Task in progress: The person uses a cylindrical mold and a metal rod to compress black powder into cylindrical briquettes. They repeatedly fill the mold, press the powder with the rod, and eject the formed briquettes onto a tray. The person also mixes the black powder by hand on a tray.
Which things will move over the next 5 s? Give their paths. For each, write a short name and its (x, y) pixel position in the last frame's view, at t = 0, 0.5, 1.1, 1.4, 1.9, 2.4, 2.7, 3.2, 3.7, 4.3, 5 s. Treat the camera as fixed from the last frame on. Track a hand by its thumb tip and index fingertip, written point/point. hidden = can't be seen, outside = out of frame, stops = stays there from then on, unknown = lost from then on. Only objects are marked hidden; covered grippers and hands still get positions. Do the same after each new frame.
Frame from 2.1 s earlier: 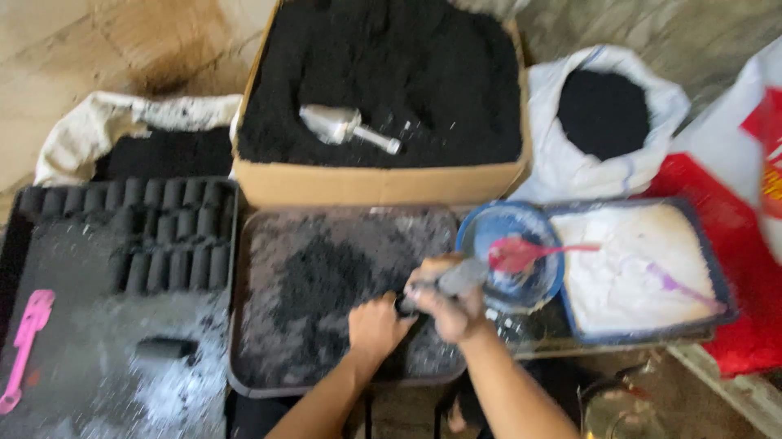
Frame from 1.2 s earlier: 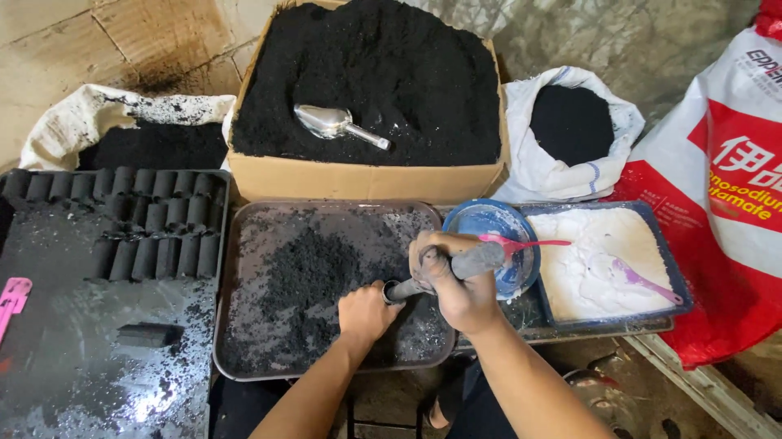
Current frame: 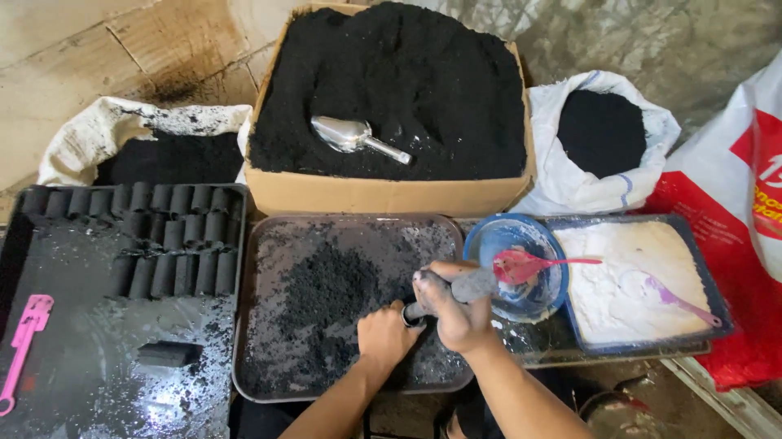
dark metal rod: (447, 296) (455, 285) (459, 319) (450, 318) (452, 290) (455, 287) (454, 287) (459, 317) (456, 308) (475, 285) (458, 296)
right hand: (422, 278)/(438, 306) (433, 264)/(443, 292) (433, 291)/(440, 332) (425, 288)/(432, 324) (423, 255)/(451, 289) (434, 268)/(427, 258) (428, 256)/(450, 291) (428, 286)/(435, 315) (424, 278)/(435, 305) (449, 266)/(450, 283) (427, 277)/(434, 298)

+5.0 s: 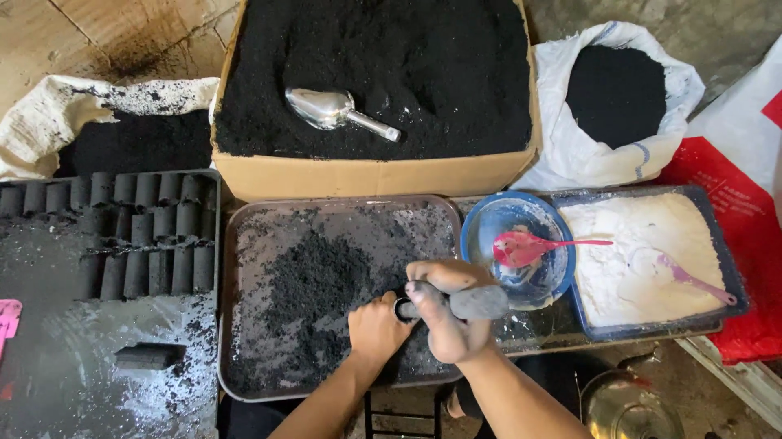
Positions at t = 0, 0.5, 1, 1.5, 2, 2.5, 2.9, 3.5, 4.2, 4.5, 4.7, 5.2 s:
dark metal rod: (450, 306) (446, 311) (453, 303) (447, 301) (470, 316) (490, 351) (480, 323) (453, 297) (478, 401) (444, 402) (452, 343) (454, 314)
right hand: (413, 286)/(423, 308) (403, 280)/(427, 325) (431, 272)/(439, 298) (437, 267)/(437, 285) (471, 273)/(467, 298) (499, 305)/(488, 337) (480, 284)/(470, 322) (447, 255)/(442, 286) (455, 351)/(466, 381) (419, 363)/(413, 407) (433, 316)/(443, 325) (424, 281)/(428, 308)

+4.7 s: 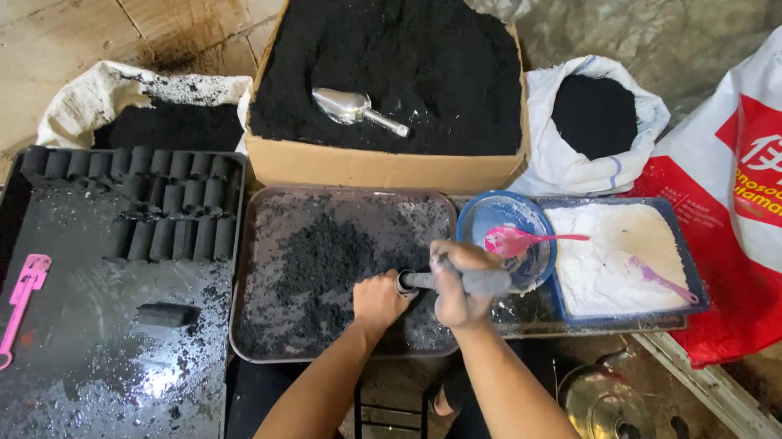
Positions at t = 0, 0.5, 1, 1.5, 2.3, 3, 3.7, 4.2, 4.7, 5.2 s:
dark metal rod: (452, 282) (456, 250) (449, 246) (417, 257) (434, 246) (446, 235) (438, 254) (474, 248) (464, 260) (456, 257)
right hand: (437, 262)/(446, 265) (434, 222)/(436, 247) (427, 222)/(430, 243) (379, 235)/(398, 271) (400, 222)/(418, 258) (415, 218)/(427, 239) (406, 231)/(420, 264) (459, 206)/(472, 252) (443, 232)/(443, 257) (444, 238)/(447, 264)

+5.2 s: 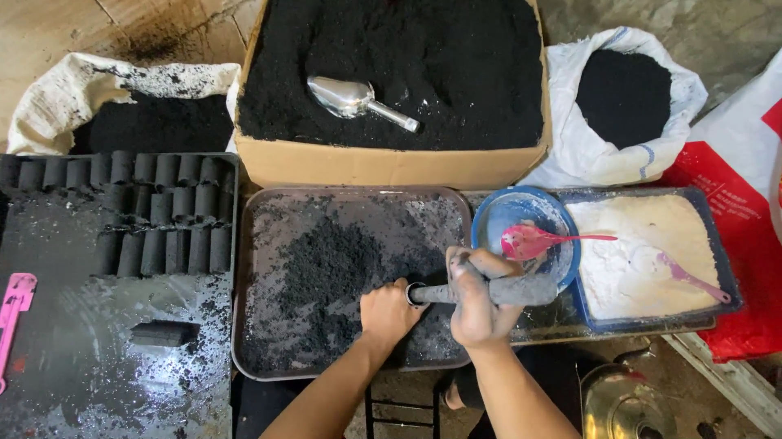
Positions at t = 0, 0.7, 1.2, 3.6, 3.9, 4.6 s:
dark metal rod: (480, 291) (514, 314) (530, 322) hidden (350, 386) (300, 395)
silver cylindrical mold: (415, 295) (417, 292) (415, 290) (225, 350) (197, 379) (188, 379)
left hand: (414, 300)/(404, 295) (426, 303)/(404, 299) (428, 304)/(401, 299) (221, 346)/(229, 336) (193, 376)/(203, 365) (183, 379)/(195, 364)
right hand: (465, 269)/(469, 300) (520, 276)/(531, 324) (525, 296)/(506, 310) unknown

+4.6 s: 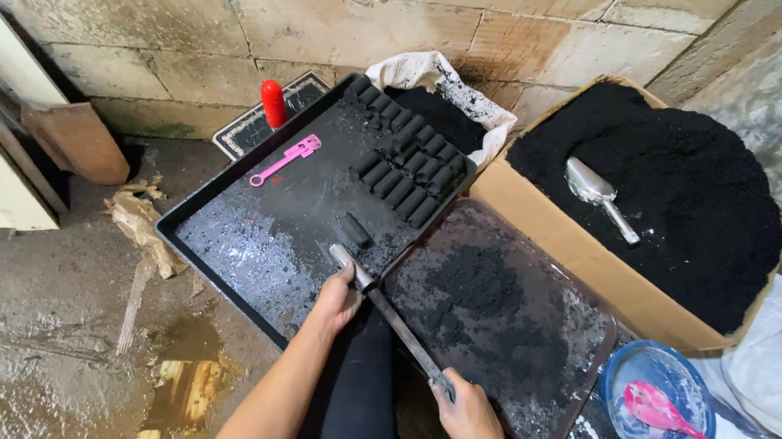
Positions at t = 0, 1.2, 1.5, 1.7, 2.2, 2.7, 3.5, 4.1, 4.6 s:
dark metal rod: (411, 341) (405, 333) (402, 333) (402, 335) (402, 335) (399, 332) (398, 326) (396, 317) (391, 312)
right hand: (431, 382)/(439, 381) (427, 374)/(437, 386) (424, 374)/(437, 385) (427, 374)/(432, 370) (423, 374)/(433, 364) (418, 371)/(432, 361) (412, 360)/(421, 353) (408, 342)/(421, 334) (404, 337)/(417, 329)

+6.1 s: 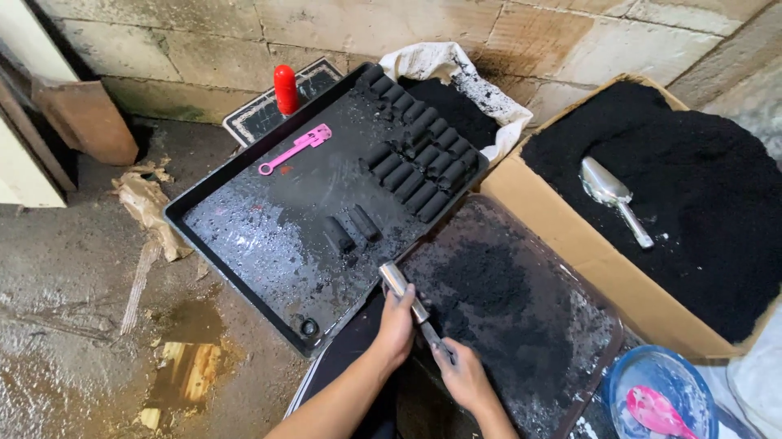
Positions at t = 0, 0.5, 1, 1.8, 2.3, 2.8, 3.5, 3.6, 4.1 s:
dark metal rod: (429, 332) (511, 376) (567, 402) (588, 368) (582, 356) stops
silver cylindrical mold: (404, 293) (500, 320) (540, 291) (559, 373) (564, 380) stops
left hand: (411, 286)/(412, 285) (509, 318)/(508, 320) (553, 294)/(546, 288) (559, 389)/(572, 367) (546, 384)/(559, 361) (511, 367)/(522, 353) (325, 284)/(358, 267) (328, 284)/(363, 267) (336, 285)/(366, 258)
right hand: (432, 344)/(439, 339) (517, 395)/(521, 393) outside (576, 419)/(576, 420) (549, 407)/(581, 387) (547, 379)/(569, 375) stops

